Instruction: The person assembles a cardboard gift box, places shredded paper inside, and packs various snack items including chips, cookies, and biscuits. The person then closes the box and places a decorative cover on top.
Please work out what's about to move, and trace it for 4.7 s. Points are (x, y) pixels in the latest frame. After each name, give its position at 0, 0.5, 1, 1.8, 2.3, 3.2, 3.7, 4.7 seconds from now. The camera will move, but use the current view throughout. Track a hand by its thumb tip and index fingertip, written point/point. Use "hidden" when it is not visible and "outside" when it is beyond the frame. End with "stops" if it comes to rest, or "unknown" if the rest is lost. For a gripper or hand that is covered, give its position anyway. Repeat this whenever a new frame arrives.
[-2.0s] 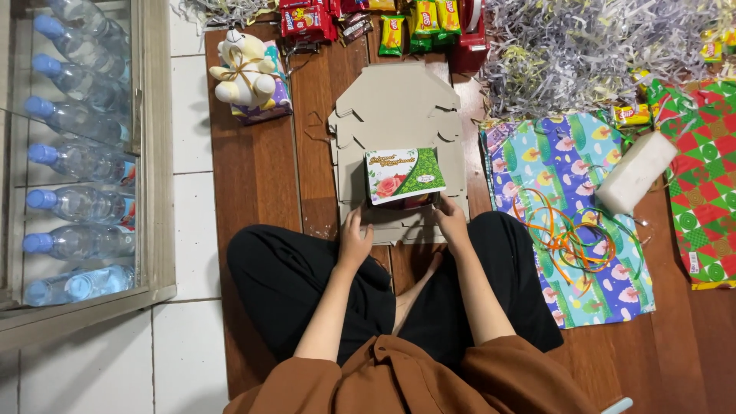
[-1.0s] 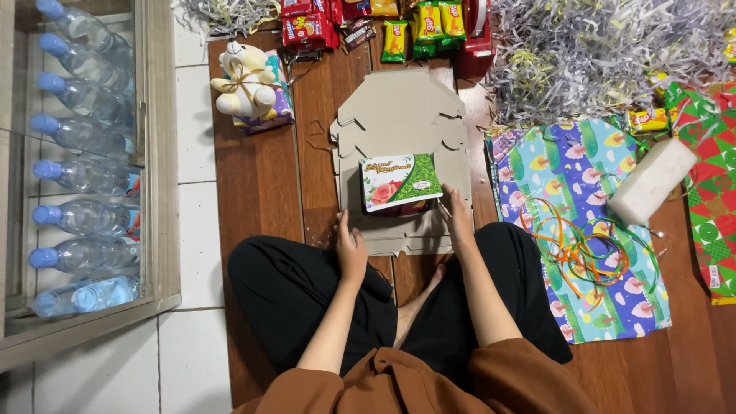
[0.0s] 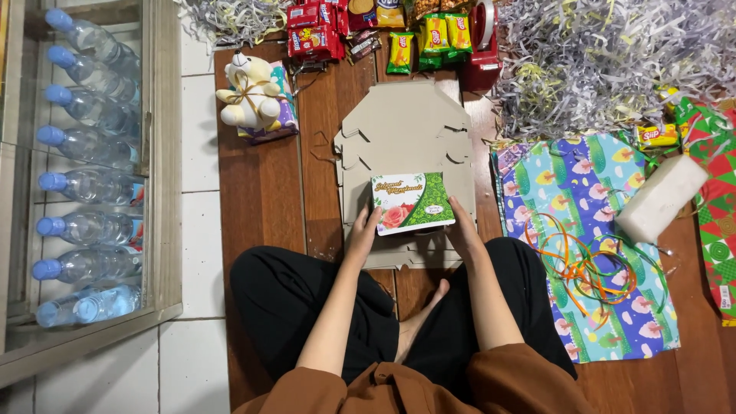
left hand: (385, 206)/(370, 203) (384, 208)/(371, 199) (377, 217)/(365, 204) (373, 269)/(370, 232) (371, 270)/(370, 232) (374, 273)/(373, 233) (373, 270)/(374, 231) (414, 237)/(416, 204)
right hand: (448, 193)/(436, 190) (439, 205)/(438, 194) (432, 214)/(429, 191) (377, 235)/(367, 215) (377, 232)/(369, 225) (375, 234)/(376, 233) (399, 237)/(390, 221) (428, 233)/(436, 209)

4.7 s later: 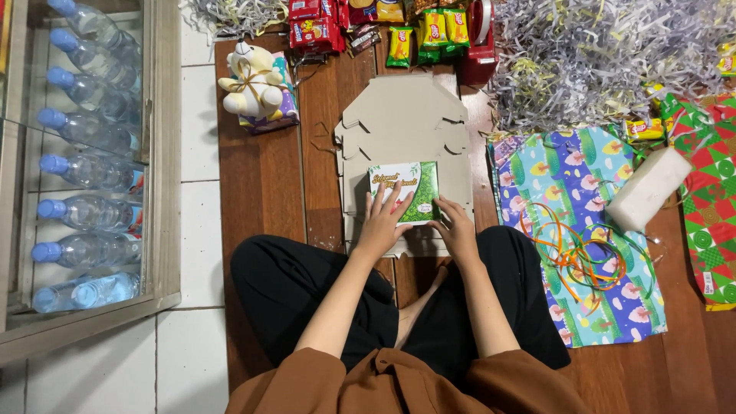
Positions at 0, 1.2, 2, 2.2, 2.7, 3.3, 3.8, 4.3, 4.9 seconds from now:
left hand: (412, 226)/(414, 194) (400, 229)/(404, 200) (399, 222)/(405, 204) (399, 220)/(405, 204) (393, 228)/(404, 202) (388, 221)/(403, 201) (364, 212)/(360, 193) (365, 228)/(359, 205) (379, 220)/(371, 215)
right hand: (426, 221)/(434, 198) (431, 213)/(433, 200) (434, 213)/(436, 199) (435, 214)/(437, 201) (433, 217)/(438, 202) (434, 214)/(454, 186) (419, 217)/(418, 207) (397, 211)/(396, 205) (402, 209)/(403, 210)

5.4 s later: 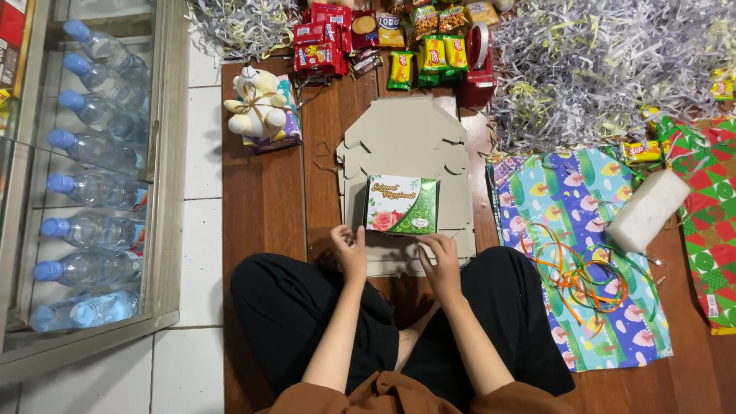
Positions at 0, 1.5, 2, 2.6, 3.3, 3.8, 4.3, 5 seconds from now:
left hand: (361, 227)/(345, 229) (378, 231)/(377, 219) (380, 235)/(378, 236) (381, 241)/(381, 243) (379, 262)/(372, 236) (374, 268)/(380, 240) (370, 265)/(378, 238) (376, 262)/(373, 230)
right hand: (421, 246)/(417, 238) (431, 231)/(434, 236) (435, 234)/(436, 240) (434, 234)/(437, 233) (434, 226)/(437, 223) (432, 232)/(435, 227) (426, 240)/(430, 220) (418, 239)/(426, 223)

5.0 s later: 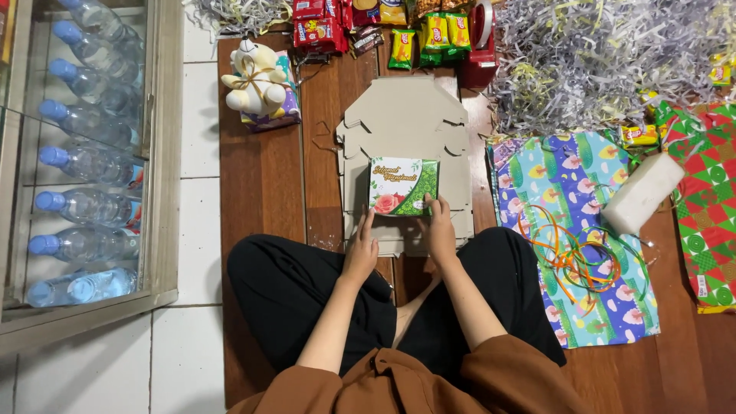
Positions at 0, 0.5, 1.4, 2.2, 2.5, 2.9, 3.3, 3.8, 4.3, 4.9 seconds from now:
green and white floral gift box: (404, 187) (417, 179) (418, 181) (411, 188) (411, 191) (410, 191) (408, 189) (407, 189) (410, 188) (408, 165)
left hand: (376, 241)/(374, 209) (392, 251)/(371, 212) (387, 251)/(374, 215) (376, 203)/(368, 193) (387, 179)/(373, 178) (386, 184)/(379, 178) (384, 181)/(378, 176) (382, 181)/(373, 175) (374, 214)/(366, 199) (380, 219)/(368, 182)
right hand: (418, 220)/(426, 203) (439, 209)/(441, 197) (444, 197)/(468, 181) (443, 206)/(450, 184) (442, 208)/(447, 187) (440, 209)/(446, 188) (416, 213)/(422, 188) (405, 234)/(406, 196) (451, 224)/(457, 195) (440, 213)/(445, 176)

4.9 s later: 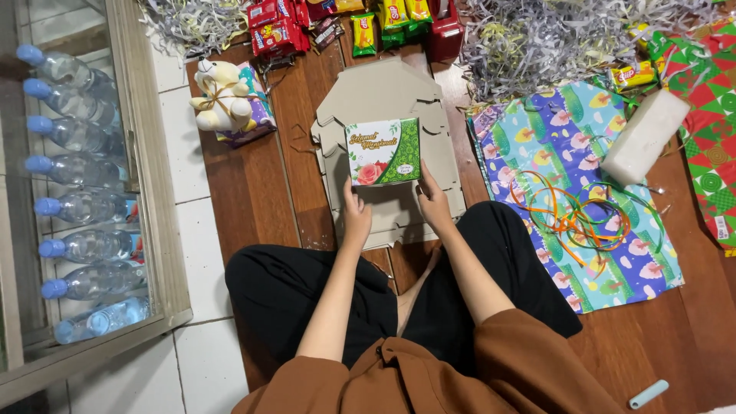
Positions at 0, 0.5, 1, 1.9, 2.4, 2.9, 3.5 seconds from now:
blue and teal patterned wrapping paper: (574, 195) (574, 195) (574, 195) (602, 182) (598, 188) (581, 155) (586, 122)
bunch of orange and green ribbons: (577, 219) (577, 219) (577, 219) (577, 219) (577, 219) (619, 210) hidden
white foam block: (645, 137) (645, 137) (645, 137) (645, 137) (645, 137) (641, 118) (663, 108)
left hand: (367, 211)/(348, 177) (364, 215)/(348, 186) (386, 234)/(389, 217) (516, 195)/(509, 177) (521, 185)/(519, 190) (554, 139)/(554, 141) (427, 133)/(424, 122)
right hand: (423, 196)/(423, 157) (454, 171)/(450, 151) (483, 165)/(504, 157) (517, 161)/(527, 166) (532, 213)/(539, 191) (591, 236)/(589, 208) (649, 183)/(645, 175)

